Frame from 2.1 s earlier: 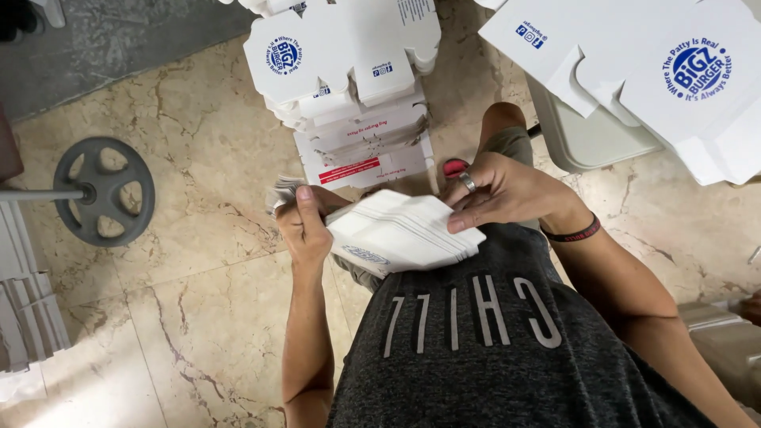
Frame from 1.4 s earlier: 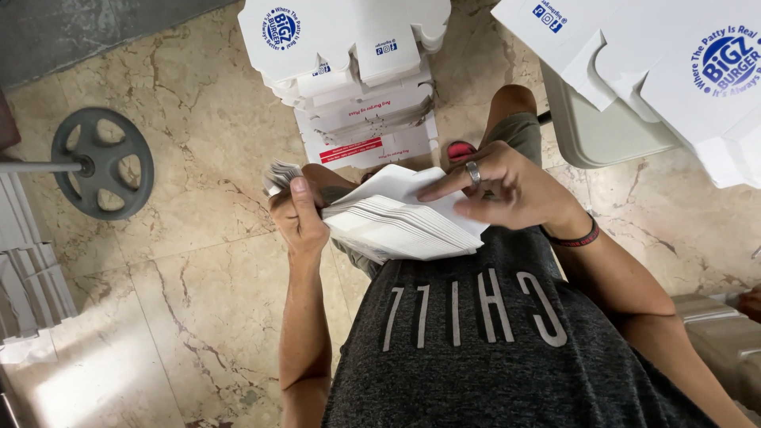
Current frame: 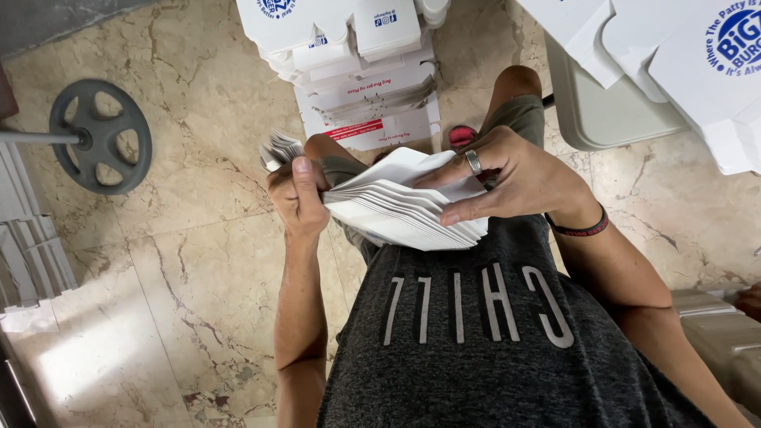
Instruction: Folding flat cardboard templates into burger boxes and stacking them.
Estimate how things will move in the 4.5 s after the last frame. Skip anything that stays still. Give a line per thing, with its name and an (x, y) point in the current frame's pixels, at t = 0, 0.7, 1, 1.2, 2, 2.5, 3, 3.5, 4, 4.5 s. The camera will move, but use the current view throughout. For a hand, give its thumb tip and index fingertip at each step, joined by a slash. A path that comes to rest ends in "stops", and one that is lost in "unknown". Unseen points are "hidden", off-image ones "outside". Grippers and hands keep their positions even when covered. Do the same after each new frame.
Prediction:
stack of white burger box templates: (386, 200) (382, 202) (384, 202) (384, 203) (384, 202) (383, 202) (386, 201) (387, 191) (379, 178) (371, 175)
left hand: (301, 162)/(328, 200) (302, 164)/(329, 203) (302, 165)/(329, 203) (303, 163)/(330, 203) (304, 162)/(330, 202) (305, 161)/(330, 203) (309, 162)/(332, 203) (313, 149)/(332, 193) (300, 137)/(313, 184) (294, 138)/(306, 182)
right hand: (439, 223)/(417, 188) (436, 217)/(414, 189) (442, 207)/(424, 186) (442, 211)/(424, 192) (440, 210)/(420, 194) (441, 193)/(423, 186) (445, 193)/(429, 184) (449, 197)/(419, 158) (418, 193)/(399, 150) (405, 182)/(389, 142)

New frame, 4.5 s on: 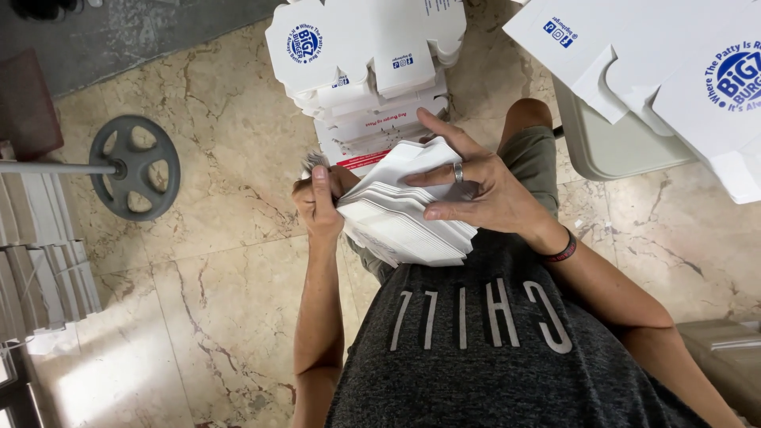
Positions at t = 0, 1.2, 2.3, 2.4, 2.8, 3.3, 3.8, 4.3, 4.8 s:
stack of white burger box templates: (392, 204) (396, 217) stops
left hand: (321, 170)/(330, 211) (328, 181)/(339, 220) (336, 181)/(349, 221) (337, 180)/(351, 220) (339, 179)/(353, 217) (342, 181)/(353, 220) (345, 176)/(354, 217) stops
right hand: (425, 212)/(410, 175) (420, 207)/(408, 182) (427, 204)/(407, 190) (430, 213)/(400, 201) (426, 247)/(409, 203) (431, 232)/(415, 196) (421, 251)/(406, 204) (430, 246)/(411, 206) (420, 240)/(402, 208)

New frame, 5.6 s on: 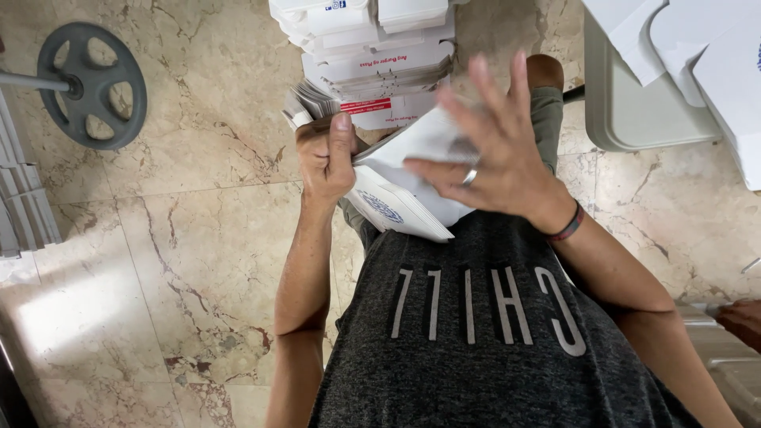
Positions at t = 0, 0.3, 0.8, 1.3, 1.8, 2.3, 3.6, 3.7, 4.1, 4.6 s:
stack of white burger box templates: (388, 176) (387, 175) (390, 180) (404, 177) outside outside outside outside (693, 58) outside
loose pile of white burger box templates: (699, 43) (699, 43) (699, 43) (699, 43) (699, 43) (699, 43) (699, 43) (699, 43) (620, 87) outside
left hand: (342, 118)/(345, 164) (344, 115)/(347, 162) (346, 121)/(347, 166) (361, 151)/(354, 168) outside outside outside outside outside outside
right hand: (413, 174)/(408, 146) (413, 221)/(396, 161) (418, 211)/(401, 166) (412, 199)/(444, 95) outside outside outside outside outside outside

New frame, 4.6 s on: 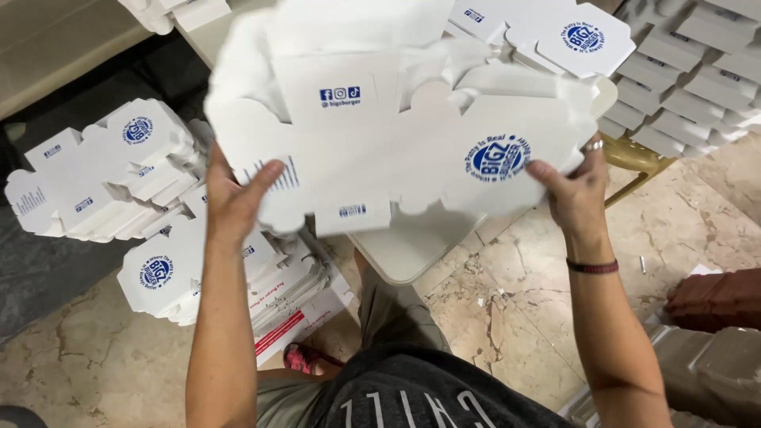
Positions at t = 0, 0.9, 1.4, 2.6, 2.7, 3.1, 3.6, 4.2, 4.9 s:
stack of white burger box templates: (398, 137) (396, 142) (405, 141) (399, 145) (398, 141) (412, 135) (271, 231) (175, 252) (188, 246)
left hand: (283, 164)/(258, 133) (301, 157)/(240, 102) (311, 157)/(247, 108) (299, 175)/(253, 132) (300, 172)/(257, 135) (305, 176)/(266, 137) (158, 311)/(137, 293) (110, 305)/(94, 295) (132, 292)/(133, 297)
right hand: (517, 161)/(559, 116) (523, 154)/(536, 107) (530, 148)/(551, 113) (527, 144)/(540, 99) (523, 142)/(539, 96) (532, 134)/(541, 112) (404, 202)/(405, 180) (229, 189)/(259, 185) (242, 193)/(264, 204)

